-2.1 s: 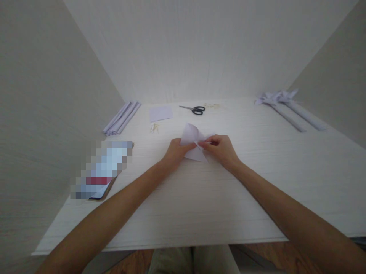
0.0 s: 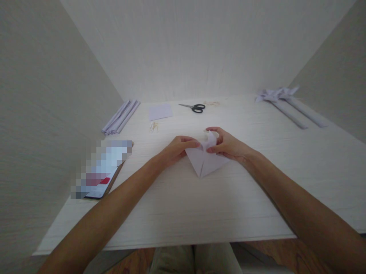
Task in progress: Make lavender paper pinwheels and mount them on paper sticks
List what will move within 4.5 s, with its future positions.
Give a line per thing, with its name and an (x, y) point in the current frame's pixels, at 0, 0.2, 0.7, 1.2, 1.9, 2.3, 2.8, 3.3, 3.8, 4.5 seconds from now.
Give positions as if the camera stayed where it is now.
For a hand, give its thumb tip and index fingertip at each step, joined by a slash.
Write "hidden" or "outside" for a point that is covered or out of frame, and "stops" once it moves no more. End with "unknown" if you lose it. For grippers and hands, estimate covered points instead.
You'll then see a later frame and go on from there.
left hand: (202, 145)/(204, 146) (205, 149)/(205, 157) (203, 161)/(205, 163) (202, 158)/(204, 160) (190, 139)/(191, 138) (191, 139)/(192, 139) (197, 141)/(197, 142) stops
right hand: (207, 151)/(206, 130) (209, 158)/(203, 135) (208, 161)/(200, 136) (204, 145)/(205, 137) (213, 133)/(216, 133) (206, 146)/(205, 141) (203, 139)/(205, 143) (200, 141)/(202, 146) (200, 141)/(203, 146) (200, 142)/(205, 142)

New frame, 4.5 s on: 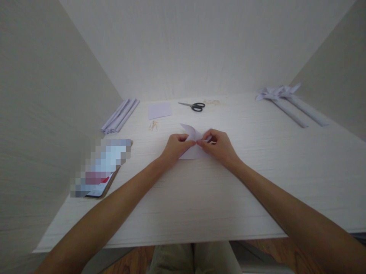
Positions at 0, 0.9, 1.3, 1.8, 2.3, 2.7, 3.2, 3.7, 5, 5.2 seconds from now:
left hand: (196, 143)/(197, 143) (197, 147)/(198, 149) (198, 159)/(199, 161) (197, 155)/(200, 154) (189, 136)/(190, 135) (192, 139)/(193, 137) (194, 141)/(198, 139) stops
right hand: (198, 141)/(203, 141) (202, 155)/(201, 131) (200, 157)/(200, 132) (200, 149)/(202, 132) (207, 141)/(207, 134) (203, 142)/(203, 140) (199, 141)/(203, 144) (198, 141)/(203, 145) (198, 140)/(203, 145) (198, 140)/(204, 142)

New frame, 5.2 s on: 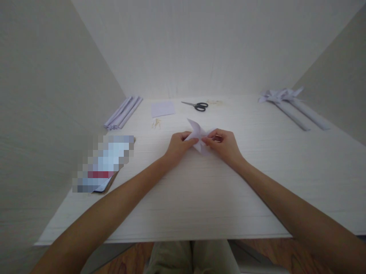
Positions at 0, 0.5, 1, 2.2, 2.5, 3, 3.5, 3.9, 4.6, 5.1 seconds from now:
small wooden toothpick: hidden hidden hidden (155, 119) (166, 119) (184, 127) (207, 137) (208, 137) (212, 136) (202, 142)
left hand: (198, 140)/(200, 138) (198, 138)/(199, 136) (186, 152)/(196, 148) (173, 151)/(189, 148) (179, 153)/(191, 148) (189, 137)/(192, 136) (184, 127)/(186, 125) (189, 130)/(192, 130) (191, 133)/(193, 132) (194, 136)/(196, 134)
right hand: (202, 138)/(208, 141) (222, 125)/(223, 131) (191, 127)/(195, 128) (157, 116)/(153, 117) (166, 119)/(163, 116) (200, 140)/(202, 138) (209, 135)/(218, 140) (214, 136)/(225, 140) (214, 135)/(218, 135) (206, 141)/(214, 139)

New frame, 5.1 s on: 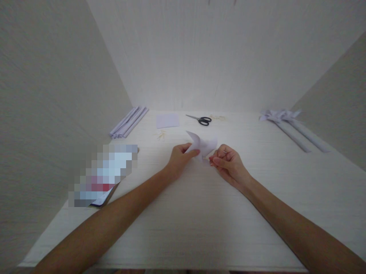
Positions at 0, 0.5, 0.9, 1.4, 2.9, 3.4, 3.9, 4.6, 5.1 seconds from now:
small wooden toothpick: (208, 159) (209, 155) (208, 155) (206, 150) (208, 153) (208, 153) (208, 153) (207, 153) (206, 157)
right hand: (213, 159)/(221, 157) (212, 156)/(216, 152) (210, 154)/(211, 154) (211, 153)/(209, 150) (211, 153)/(214, 160) (211, 152)/(215, 161) (211, 152)/(215, 162) (210, 153)/(214, 162) (208, 158)/(210, 164)

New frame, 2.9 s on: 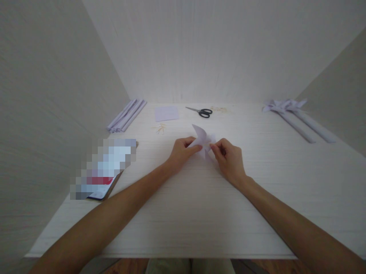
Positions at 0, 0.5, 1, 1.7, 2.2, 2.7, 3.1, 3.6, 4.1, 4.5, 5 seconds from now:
right hand: (211, 145)/(215, 152) (211, 145)/(216, 154) (212, 145)/(216, 155) (210, 146)/(215, 155) (209, 151)/(211, 157) (208, 149)/(212, 155) (208, 148)/(212, 155) (208, 151)/(207, 152) (209, 149)/(211, 155) (208, 148)/(211, 154) (211, 147)/(211, 150)

